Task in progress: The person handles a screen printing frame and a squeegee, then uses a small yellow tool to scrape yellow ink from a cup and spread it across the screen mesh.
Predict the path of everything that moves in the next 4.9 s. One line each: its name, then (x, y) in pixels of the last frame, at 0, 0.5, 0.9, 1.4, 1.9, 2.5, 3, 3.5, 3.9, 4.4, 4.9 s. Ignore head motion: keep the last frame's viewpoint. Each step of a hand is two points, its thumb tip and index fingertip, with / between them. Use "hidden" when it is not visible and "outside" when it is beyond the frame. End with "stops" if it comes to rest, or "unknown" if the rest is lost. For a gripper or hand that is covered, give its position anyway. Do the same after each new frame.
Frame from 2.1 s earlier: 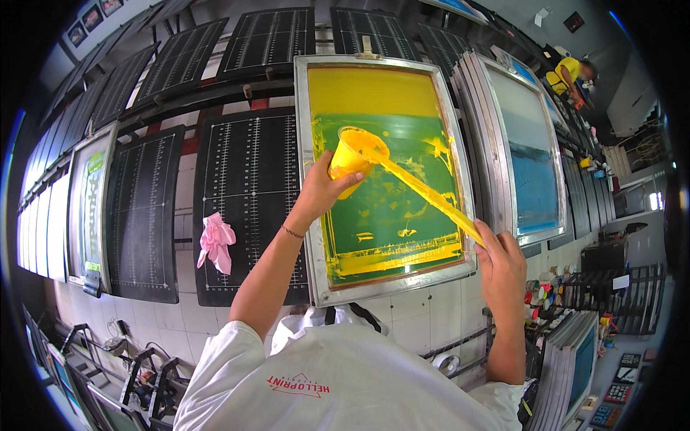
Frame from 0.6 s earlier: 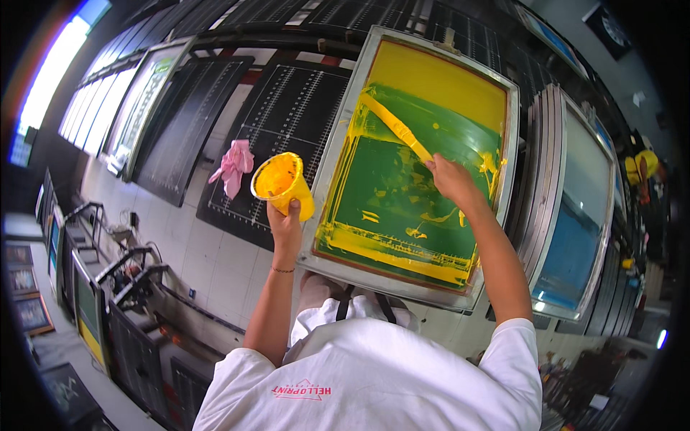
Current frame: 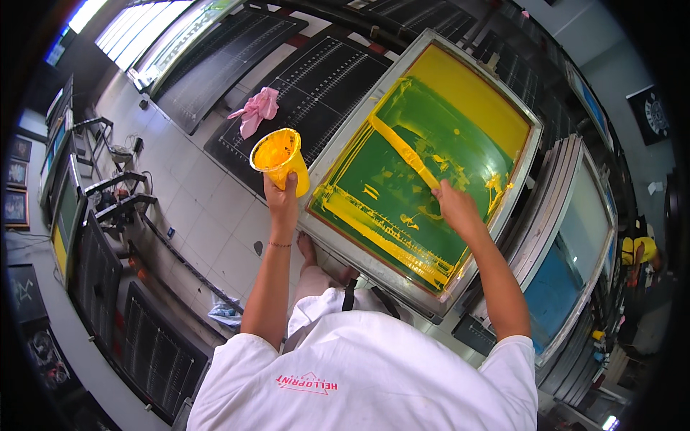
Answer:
plastic cup of yellow ink: (280, 161) (284, 156) (338, 142) (335, 134) (348, 121) (409, 144) (418, 149) (425, 155) (433, 131) (438, 159) (433, 145)
long yellow ink spatula: (406, 154) (393, 182) (427, 162) (452, 189) (470, 184) (432, 186) (465, 200) (456, 166) (455, 205) (488, 202) (451, 190)
left hand: (292, 171)/(283, 157) (296, 164)/(286, 151) (342, 162)/(325, 147) (341, 145)/(331, 137) (350, 133)/(351, 118) (400, 147)/(402, 144) (411, 147)/(421, 153) (417, 172)/(430, 160) (428, 142)/(438, 137) (420, 178)/(437, 158) (417, 169)/(436, 148)
right hand: (435, 191)/(445, 193) (427, 210)/(433, 220) (478, 212)/(477, 220) (511, 237)/(517, 214) (494, 248)/(487, 247) (420, 274)/(445, 252) (439, 293)/(463, 280) (425, 246)/(451, 232) (421, 287)/(447, 273) (446, 281)/(436, 263) (432, 268)/(410, 259)

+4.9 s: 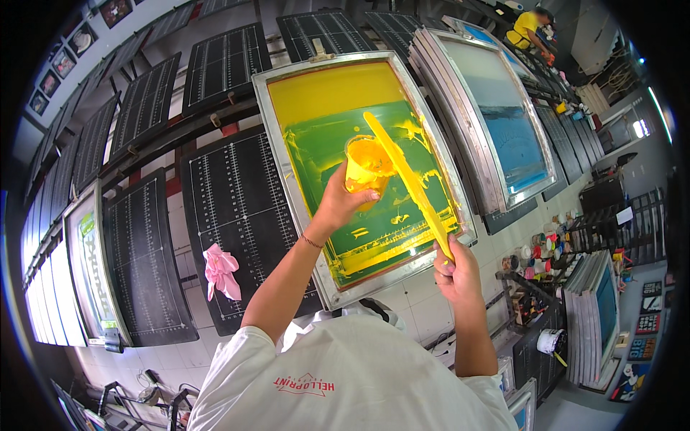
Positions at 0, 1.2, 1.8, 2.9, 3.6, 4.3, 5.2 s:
plastic cup of yellow ink: (369, 167) (374, 168) (352, 152) (325, 152) (304, 203) (311, 185) (316, 191)
long yellow ink spatula: (411, 181) (420, 175) (437, 196) (453, 221) (480, 197) (437, 168) (418, 155)
left hand: (381, 195)/(370, 164) (385, 191)/(374, 169) (365, 166)/(355, 149) (337, 165)/(326, 150) (314, 217)/(304, 199) (320, 203)/(310, 182) (322, 211)/(316, 189)
right hand: (454, 235)/(437, 246) (453, 246)/(443, 241) (476, 263)/(466, 257) (467, 271)/(466, 268) (498, 238)/(493, 245) (443, 210)/(449, 214) (419, 191)/(423, 199)

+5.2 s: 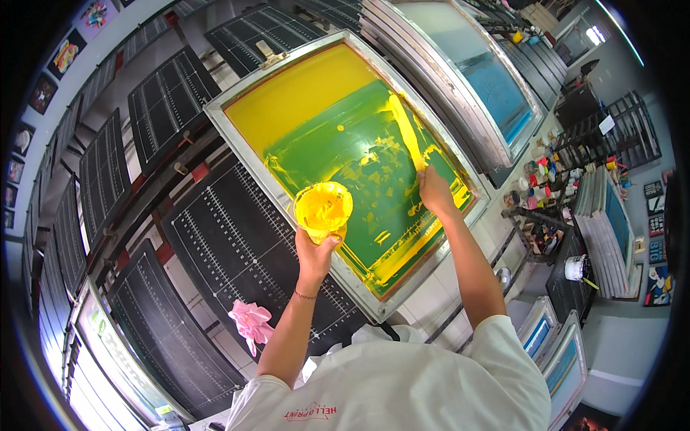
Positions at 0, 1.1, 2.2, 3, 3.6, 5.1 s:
plastic cup of yellow ink: (323, 213) (367, 152) (325, 148) (292, 208) (265, 230) (294, 213)
long yellow ink spatula: (409, 134) (426, 163) (435, 175) (387, 150) (335, 190) (355, 185)
left hand: (340, 234)/(321, 210) (377, 167)/(358, 159) (333, 159)/(322, 147) (303, 227)/(292, 203) (274, 249)/(264, 227) (300, 228)/(286, 217)
right hand: (421, 171)/(426, 176) (480, 213)/(482, 202) (488, 213)/(477, 222) (409, 189)/(415, 193) (363, 228)/(371, 231) (418, 221)/(412, 225)

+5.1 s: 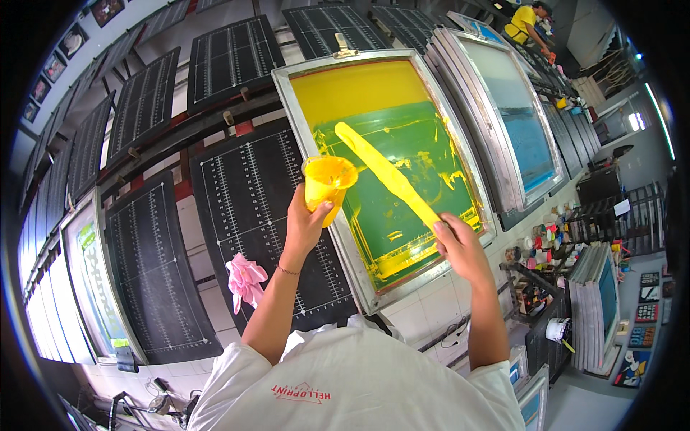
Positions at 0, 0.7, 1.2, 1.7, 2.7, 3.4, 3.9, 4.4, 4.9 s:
plastic cup of yellow ink: (328, 185) (338, 169) (339, 196) (307, 211) (324, 303) (391, 320) (404, 322) (410, 321) (416, 297)
long yellow ink spatula: (391, 176) (466, 222) (457, 247) (432, 217) (384, 206) (361, 231) (371, 229) (407, 212) (438, 186)
left hand: (330, 199)/(318, 188) (336, 179)/(336, 164) (336, 214)/(342, 191) (307, 230)/(308, 206) (341, 305)/(318, 301) (408, 319)/(382, 318) (421, 321)/(396, 319) (431, 320)/(401, 320) (432, 293)/(407, 298)
right hand: (437, 222)/(429, 226) (499, 278)/(503, 263) (471, 297)/(460, 293) (477, 248)/(474, 244) (430, 200)/(432, 193) (379, 185)/(375, 178) (384, 182)/(378, 176) (418, 168)/(411, 162) (455, 148)/(459, 142)

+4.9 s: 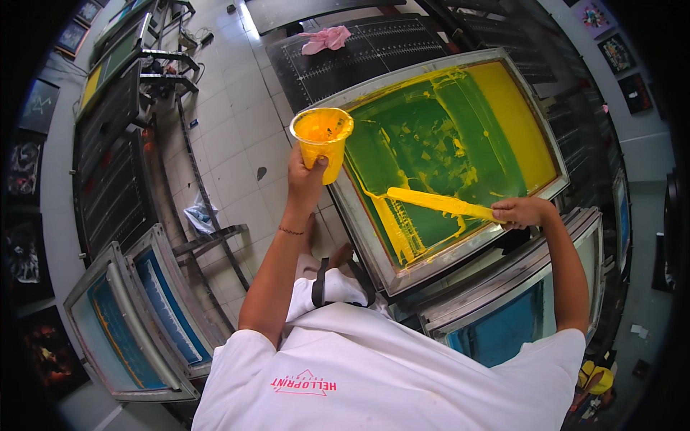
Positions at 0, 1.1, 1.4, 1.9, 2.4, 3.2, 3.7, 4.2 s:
plastic cup of yellow ink: (321, 141) (392, 134) (378, 122) (373, 118) (389, 132) (310, 154) stops
long yellow ink spatula: (444, 204) (463, 139) (462, 137) (487, 147) (474, 143) (391, 135) (409, 185) (437, 216)
left hand: (325, 153)/(319, 141) (390, 146)/(388, 132) (370, 127)/(379, 120) (361, 122)/(376, 116) (378, 136)/(385, 126) (304, 165)/(310, 150) (307, 165)/(314, 151) (298, 166)/(309, 152)
right hand: (492, 213)/(499, 224) (522, 169)/(534, 165) (542, 196)/(542, 169) (558, 200)/(561, 177) (540, 197)/(541, 187) (442, 141)/(447, 137) (459, 181)/(464, 174) (483, 207)/(488, 203)

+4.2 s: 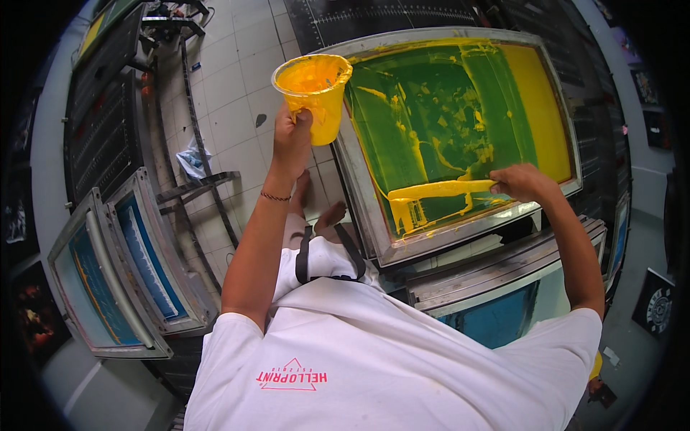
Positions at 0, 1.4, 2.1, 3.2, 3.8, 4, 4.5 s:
plastic cup of yellow ink: (313, 96) (429, 118) (467, 92) (482, 73) (480, 81) (471, 82) (474, 84)
long yellow ink spatula: (443, 189) (510, 151) (560, 179) (459, 142) (378, 183) (376, 190) (370, 199)
left hand: (299, 108)/(314, 96) (419, 122)/(425, 113) (455, 85)/(465, 91) (473, 58)/(485, 76) (476, 63)/(481, 89) (465, 62)/(472, 88) (467, 62)/(475, 88)
right hand: (494, 190)/(499, 187) (565, 213)/(578, 206) (581, 262)/(595, 257) (398, 178)/(383, 182) (332, 146)/(324, 141) (345, 150)/(334, 148) (360, 149)/(350, 150)

